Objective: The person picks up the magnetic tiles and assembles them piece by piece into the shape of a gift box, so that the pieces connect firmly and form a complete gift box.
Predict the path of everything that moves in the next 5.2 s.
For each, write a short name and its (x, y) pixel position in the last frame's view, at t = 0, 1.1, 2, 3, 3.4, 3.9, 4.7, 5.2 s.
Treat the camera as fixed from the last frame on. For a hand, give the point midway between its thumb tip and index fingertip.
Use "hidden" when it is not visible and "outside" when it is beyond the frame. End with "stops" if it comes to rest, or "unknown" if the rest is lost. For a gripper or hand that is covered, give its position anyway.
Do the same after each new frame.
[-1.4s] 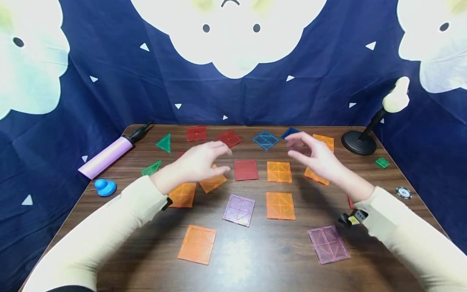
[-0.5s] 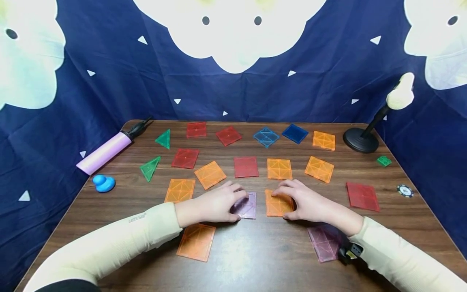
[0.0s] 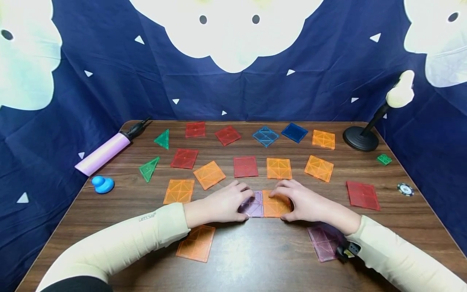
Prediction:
orange square tile: (279, 168) (274, 174) (272, 178) (272, 178) (272, 178) (272, 178) (266, 177) (267, 178)
red square tile: (245, 166) (245, 166) (246, 167) (249, 177) (249, 176) (247, 177) (241, 176) (242, 176)
orange square tile: (319, 168) (319, 168) (319, 168) (319, 168) (319, 168) (316, 167) (293, 177) (291, 177)
left hand: (245, 208) (245, 208) (246, 181) (244, 186) (252, 192) (259, 204) (253, 203) (253, 203)
right hand: (269, 207) (266, 176) (266, 201) (266, 202) (272, 191) (307, 170) (286, 181) (283, 183)

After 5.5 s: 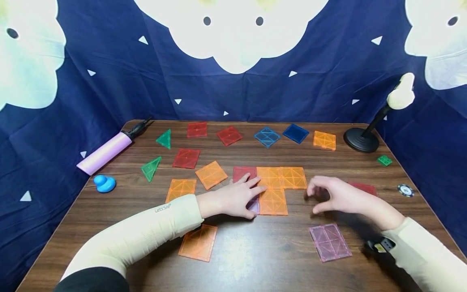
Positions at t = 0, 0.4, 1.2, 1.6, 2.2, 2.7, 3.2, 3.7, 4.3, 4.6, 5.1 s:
purple square tile: (330, 243) (326, 237) (308, 209) (299, 202) (299, 202) (300, 199) stops
orange square tile: (211, 175) (211, 175) (211, 175) (211, 175) (215, 175) (217, 180) (221, 197) stops
red square tile: (186, 158) (186, 158) (186, 158) (186, 158) (186, 158) (186, 158) (186, 158) (186, 158) (191, 159) (210, 164) (222, 174)
right hand: (304, 204) (313, 221) (293, 214) (285, 206) (281, 202) (281, 199) stops

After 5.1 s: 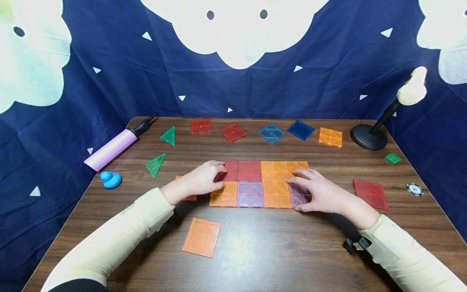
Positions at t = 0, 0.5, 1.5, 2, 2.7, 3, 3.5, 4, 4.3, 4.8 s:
light blue square tile: (271, 134) (271, 134) (269, 138) (272, 151) stops
red square tile: (233, 132) (233, 132) (233, 132) (233, 132) (233, 132) (238, 134) (244, 137) (247, 150) stops
left hand: (219, 178) (228, 191) stops
right hand: (284, 195) (282, 178) (265, 144) (268, 157) (245, 139) (245, 143) (237, 142) (237, 152) (241, 154) (272, 173)

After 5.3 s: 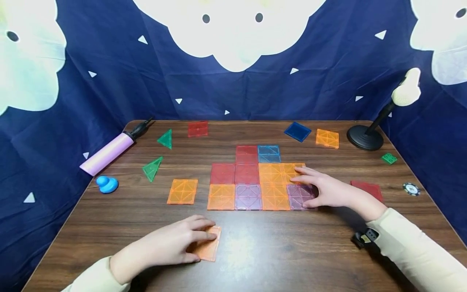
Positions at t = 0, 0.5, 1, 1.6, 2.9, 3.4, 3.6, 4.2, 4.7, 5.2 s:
orange square tile: (204, 243) (254, 233) (281, 226) stops
orange square tile: (182, 191) (182, 191) (182, 191) (182, 191) (197, 233) (232, 235) (242, 231) (250, 224) (256, 226) (259, 227)
left hand: (203, 249) (253, 240) (279, 235) (264, 230) (191, 240) (224, 239) (234, 236) (242, 233) (262, 224) (264, 225)
right hand: (291, 193) (289, 194) (289, 193) (289, 193) (289, 195) (289, 194) (289, 194) (289, 194) (301, 171) (305, 168)

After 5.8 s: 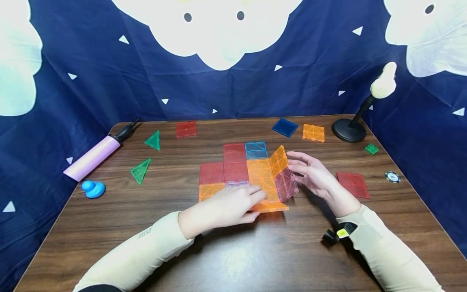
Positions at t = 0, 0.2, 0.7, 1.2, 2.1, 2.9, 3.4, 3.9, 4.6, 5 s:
light purple square tile: (238, 186) (238, 186) (238, 186) (238, 186) (238, 186) (238, 186) (235, 188) (228, 179) (223, 172) (224, 170)
orange square tile: (265, 191) (265, 191) (265, 191) (265, 191) (265, 191) (265, 191) (261, 187) (250, 190) (229, 192) (227, 189)
orange square tile: (260, 170) (260, 170) (260, 170) (260, 170) (260, 170) (260, 170) (258, 170) (260, 172) (253, 184) (252, 185)
red square tile: (236, 171) (236, 171) (236, 171) (236, 171) (236, 171) (236, 171) (235, 171) (240, 164) (246, 166) (247, 167)
orange square tile: (279, 161) (277, 160) (274, 160) (274, 159) (273, 160) (273, 160) (274, 159) (275, 170) (262, 194) (258, 196)
purple square tile: (286, 185) (284, 184) (281, 183) (281, 182) (280, 183) (280, 183) (279, 183) (265, 194) (234, 203) (229, 202)
orange square tile: (211, 192) (211, 192) (211, 192) (211, 192) (211, 192) (221, 185) (220, 185) (214, 168) (216, 155) (219, 152)
red square tile: (212, 173) (212, 173) (212, 173) (212, 173) (211, 168) (221, 162) (222, 162) (227, 152) (241, 149) (246, 149)
light blue square tile: (256, 151) (256, 151) (256, 151) (256, 151) (256, 151) (256, 151) (255, 150) (268, 156) (279, 179) (279, 185)
red square tile: (234, 152) (234, 152) (234, 152) (234, 152) (234, 152) (234, 152) (234, 152) (249, 148) (268, 159) (271, 164)
orange square tile: (271, 207) (272, 203) (272, 198) (268, 200) (268, 200) (268, 200) (268, 200) (244, 202) (215, 194) (212, 190)
orange square tile: hidden hidden hidden (238, 202) (238, 202) (238, 202) (236, 202) (218, 189) (208, 167) (209, 163)
left hand: (256, 209) (254, 209) (256, 203) (216, 176) (193, 173) (215, 175) (215, 184) (204, 173) (197, 163) (203, 168)
right hand: (283, 160) (278, 162) (272, 163) (272, 167) (271, 167) (271, 164) (268, 147) (274, 158) (279, 153) (285, 160)

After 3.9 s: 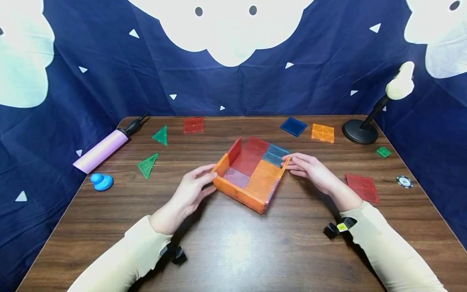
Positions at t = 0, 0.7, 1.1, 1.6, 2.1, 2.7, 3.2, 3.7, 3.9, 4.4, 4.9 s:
light purple square tile: (236, 179) (231, 171) (231, 170) stops
orange square tile: (258, 191) (236, 192) stops
orange square tile: (268, 172) (260, 184) (259, 185) (261, 189) stops
red square tile: (247, 163) (253, 165) (255, 166) (259, 170) stops
orange square tile: (283, 170) (268, 194) (265, 197) (266, 202) stops
purple square tile: (271, 195) (240, 202) (235, 201) stops
orange square tile: (222, 167) (225, 154) (228, 151) stops
red square tile: (234, 151) (249, 148) (254, 149) (259, 152) (259, 152) (259, 152) (259, 152) (259, 152) (259, 152) (259, 152) hidden
light blue square tile: (276, 156) (286, 179) (287, 186) (287, 187) (285, 187) (282, 183) stops
red square tile: (257, 147) (276, 159) (279, 164) (279, 163) (280, 162) (275, 159) stops
orange square tile: (250, 202) (221, 192) stops
orange square tile: (225, 187) (215, 165) (216, 161) (221, 161) stops
dark blue square tile: (293, 127) (293, 127) (293, 127) (293, 127) (293, 127) (293, 127) (292, 127) (290, 141) (290, 140) (282, 134) (238, 146)
left hand: (210, 170) (203, 161) (210, 166) (210, 164) (215, 166) stops
right hand: (282, 158) (287, 153) (293, 161) (293, 165) (282, 164) (277, 153) (284, 133) (285, 147) (284, 142) (274, 135) (230, 150)

